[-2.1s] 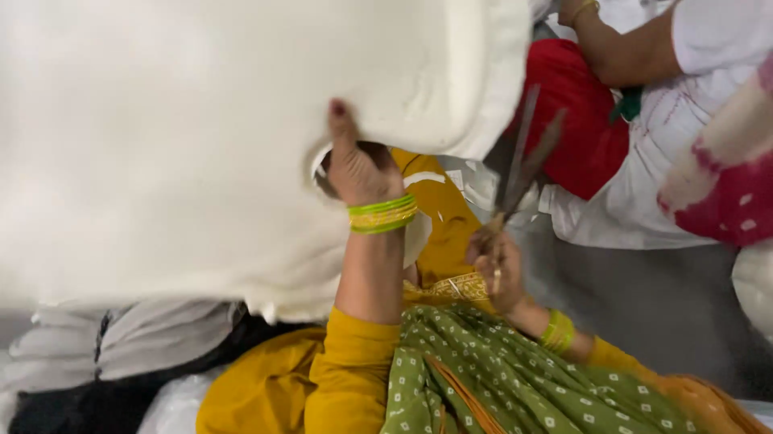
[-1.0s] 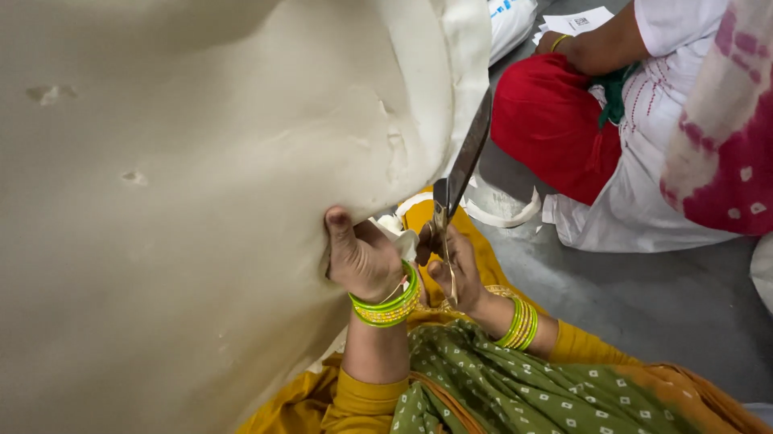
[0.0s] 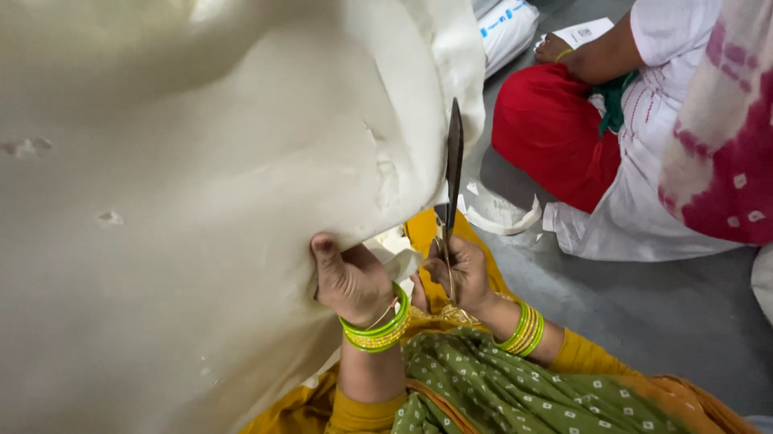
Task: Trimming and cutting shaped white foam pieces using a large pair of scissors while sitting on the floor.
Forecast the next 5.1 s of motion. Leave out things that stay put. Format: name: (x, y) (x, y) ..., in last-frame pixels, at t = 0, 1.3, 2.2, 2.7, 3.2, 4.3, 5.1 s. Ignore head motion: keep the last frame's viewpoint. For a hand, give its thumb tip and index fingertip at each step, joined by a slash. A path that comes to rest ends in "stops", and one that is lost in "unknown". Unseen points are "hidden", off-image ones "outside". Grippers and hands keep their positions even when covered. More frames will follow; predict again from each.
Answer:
shaped white foam pillow: (199, 193) (197, 208) (194, 219) (201, 224) (197, 228) (216, 211) (218, 213)
large brass-handled scissors: (449, 205) (448, 205) (452, 215) (451, 219) (456, 225) (479, 232) (493, 231)
left hand: (321, 247)/(318, 219) (298, 278)/(301, 251) (282, 293)/(287, 272) (289, 306)/(278, 280) (291, 316)/(278, 282) (297, 317)/(280, 282) (301, 326)/(279, 298)
right hand: (424, 261)/(435, 264) (432, 258)/(448, 256) (442, 260)/(458, 255) (447, 266)/(464, 258) (453, 270)/(468, 261) (490, 282)/(492, 259) (501, 265)/(514, 253)

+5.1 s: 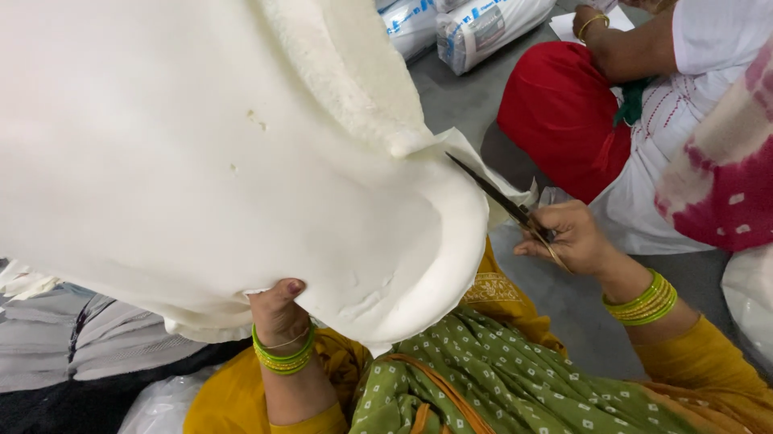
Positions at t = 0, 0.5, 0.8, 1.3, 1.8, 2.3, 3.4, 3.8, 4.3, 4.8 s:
shaped white foam pillow: (217, 145) (229, 135) (227, 139) (238, 143) (245, 149) (254, 156) (260, 172) (255, 183) (303, 192) (332, 195)
large brass-handled scissors: (518, 215) (533, 215) (533, 214) (527, 210) (524, 210) (523, 214) (505, 211) (562, 175) (554, 235) (509, 224)
left hand: (297, 281)/(275, 248) (298, 281)/(287, 263) (304, 279)/(289, 260) (315, 282)/(298, 261) (320, 278)/(299, 255) (322, 287)/(298, 263) (325, 299)/(306, 273) (302, 247)/(304, 237) (338, 183)/(336, 173) (377, 183)/(379, 193)
right hand: (520, 251)/(536, 241) (549, 272)/(543, 232) (549, 274)/(547, 239) (546, 268)/(539, 237) (532, 264)/(539, 234) (533, 266)/(542, 231) (498, 245)/(533, 237) (560, 254)/(542, 238) (547, 228)/(576, 210) (533, 203)/(555, 201)

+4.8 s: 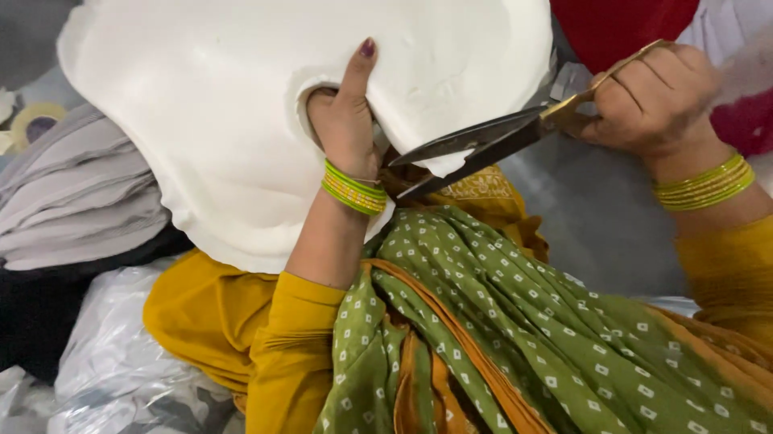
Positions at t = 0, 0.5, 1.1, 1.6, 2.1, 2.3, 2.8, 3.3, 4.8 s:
shaped white foam pillow: (302, 66) (295, 84) (290, 80) (280, 88) (276, 23) outside outside outside outside
large brass-handled scissors: (543, 121) (556, 117) (563, 111) (555, 110) (574, 108) (558, 123) (554, 124) (518, 171) (507, 210)
left hand: (369, 50)/(371, 65) (381, 40)/(382, 51) (381, 38)/(380, 48) (376, 34)/(374, 50) (331, 97)/(328, 81) (293, 107)/(308, 94) (306, 153)/(303, 140) (282, 193)/(277, 148) (256, 199)/(244, 169)
right hand: (585, 93)/(617, 92) (595, 95)/(641, 94) (612, 94)/(652, 98) (596, 97)/(634, 105) (557, 164)/(587, 152) (548, 185)/(558, 168) (545, 201)/(551, 181) (519, 240)/(524, 210) (516, 275)/(522, 247)

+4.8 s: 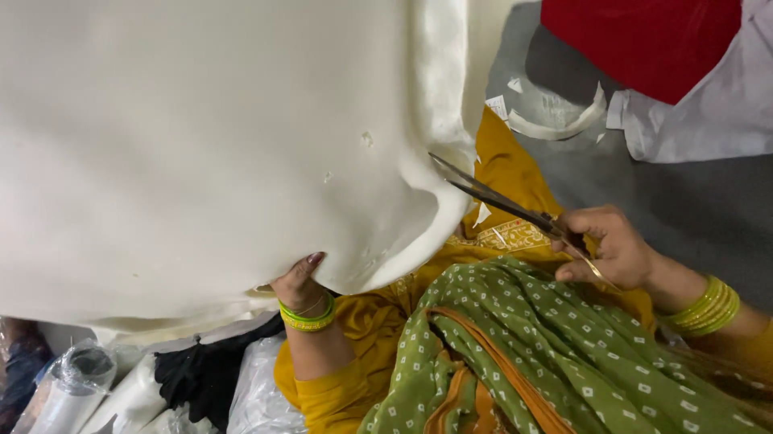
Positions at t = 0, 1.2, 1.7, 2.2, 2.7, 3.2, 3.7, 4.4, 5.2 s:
shaped white foam pillow: (230, 133) (241, 115) (240, 109) (250, 100) (230, 107) (370, 154) (407, 166) (412, 153) (416, 135)
large brass-handled scissors: (534, 217) (505, 203) (505, 201) (509, 205) (579, 190) (616, 121) (558, 214) (480, 221) (448, 212)
left hand: (316, 257)/(304, 236) (344, 268)/(329, 230) (348, 260)/(341, 235) (354, 257)/(351, 238) (307, 239)/(312, 200) (329, 165)/(310, 157) (380, 216)/(382, 221) (403, 201)/(398, 197) (400, 203)/(395, 197)
right hand: (558, 280)/(561, 250) (507, 238)/(559, 234) (497, 245)/(549, 239) (503, 241)/(552, 237) (573, 242)/(575, 246) (602, 176)/(618, 199) (603, 238)/(622, 247) (510, 227)/(547, 240) (477, 239)/(494, 248)

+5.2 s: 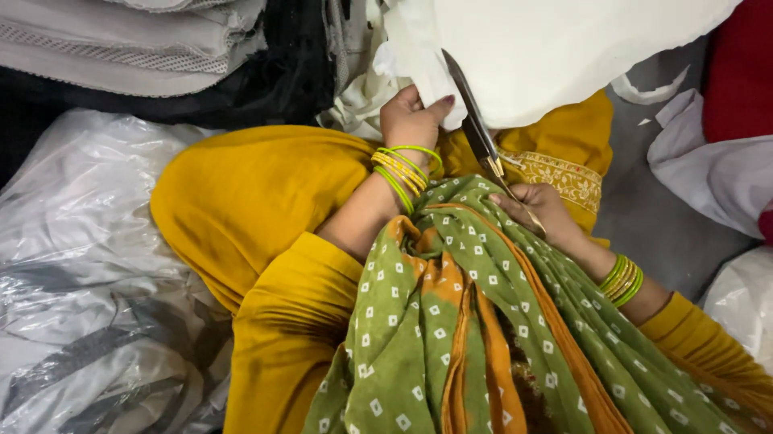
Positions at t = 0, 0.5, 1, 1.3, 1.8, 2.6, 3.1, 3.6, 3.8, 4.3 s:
shaped white foam pillow: (556, 42) (568, 37) (577, 32) (575, 32) (585, 26) outside outside outside outside (593, 17)
large brass-handled scissors: (486, 151) (474, 128) (464, 116) (457, 107) (454, 91) (583, 111) (596, 118) (651, 147) (628, 157) (710, 168)
white foam offcut strip: (417, 70) (424, 63) (423, 62) (418, 61) (416, 59) (365, 34) (347, 24) hidden hidden hidden
left hand: (451, 97)/(446, 85) (454, 107)/(450, 92) (449, 111)/(448, 98) (443, 114)/(441, 103) (442, 121)/(441, 109) (398, 68)/(364, 56) (426, 94)/(427, 78) outside outside (521, 130)/(478, 139)
right hand: (495, 198)/(500, 217) (477, 169)/(480, 203) (457, 149)/(459, 184) (454, 137)/(454, 167) (444, 120)/(443, 150) (563, 173)/(559, 186) (563, 169)/(565, 167) (602, 176)/(604, 180) (599, 178)/(603, 184) (648, 190)/(635, 202)

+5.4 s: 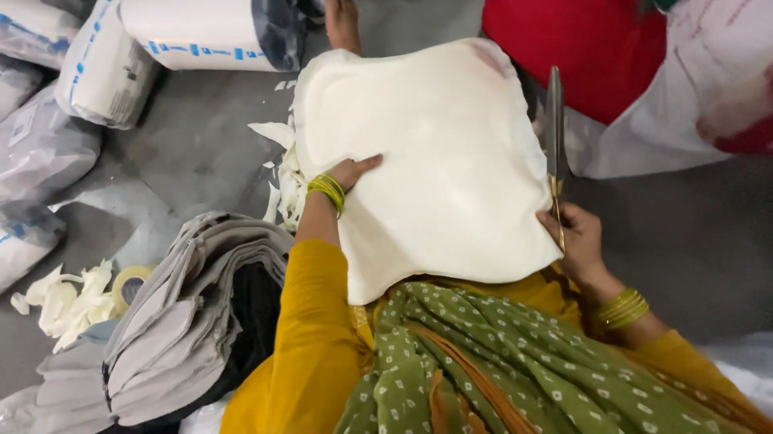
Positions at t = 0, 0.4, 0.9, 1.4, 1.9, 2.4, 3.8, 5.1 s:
shaped white foam pillow: (429, 169) (353, 124) (161, 177) (173, 200) (174, 207) (163, 212) (163, 216) (168, 229)
large brass-handled scissors: (554, 171) (610, 126) (480, 158) (470, 174) (466, 163) (468, 149) (508, 166) (509, 174)
left hand: (382, 158)/(366, 168) (313, 179)/(288, 172) (223, 259)/(211, 251) (225, 289)/(213, 271) (226, 297)/(215, 275) (227, 305)/(200, 295) (203, 333)/(144, 317) (203, 342)/(154, 324)
right hand: (540, 216)/(539, 216) (579, 178)/(578, 191) (502, 196)/(475, 189) (466, 216)/(452, 199) (449, 216)/(453, 193) (448, 204)/(455, 193) (499, 218)/(513, 189) (525, 225)/(530, 192)

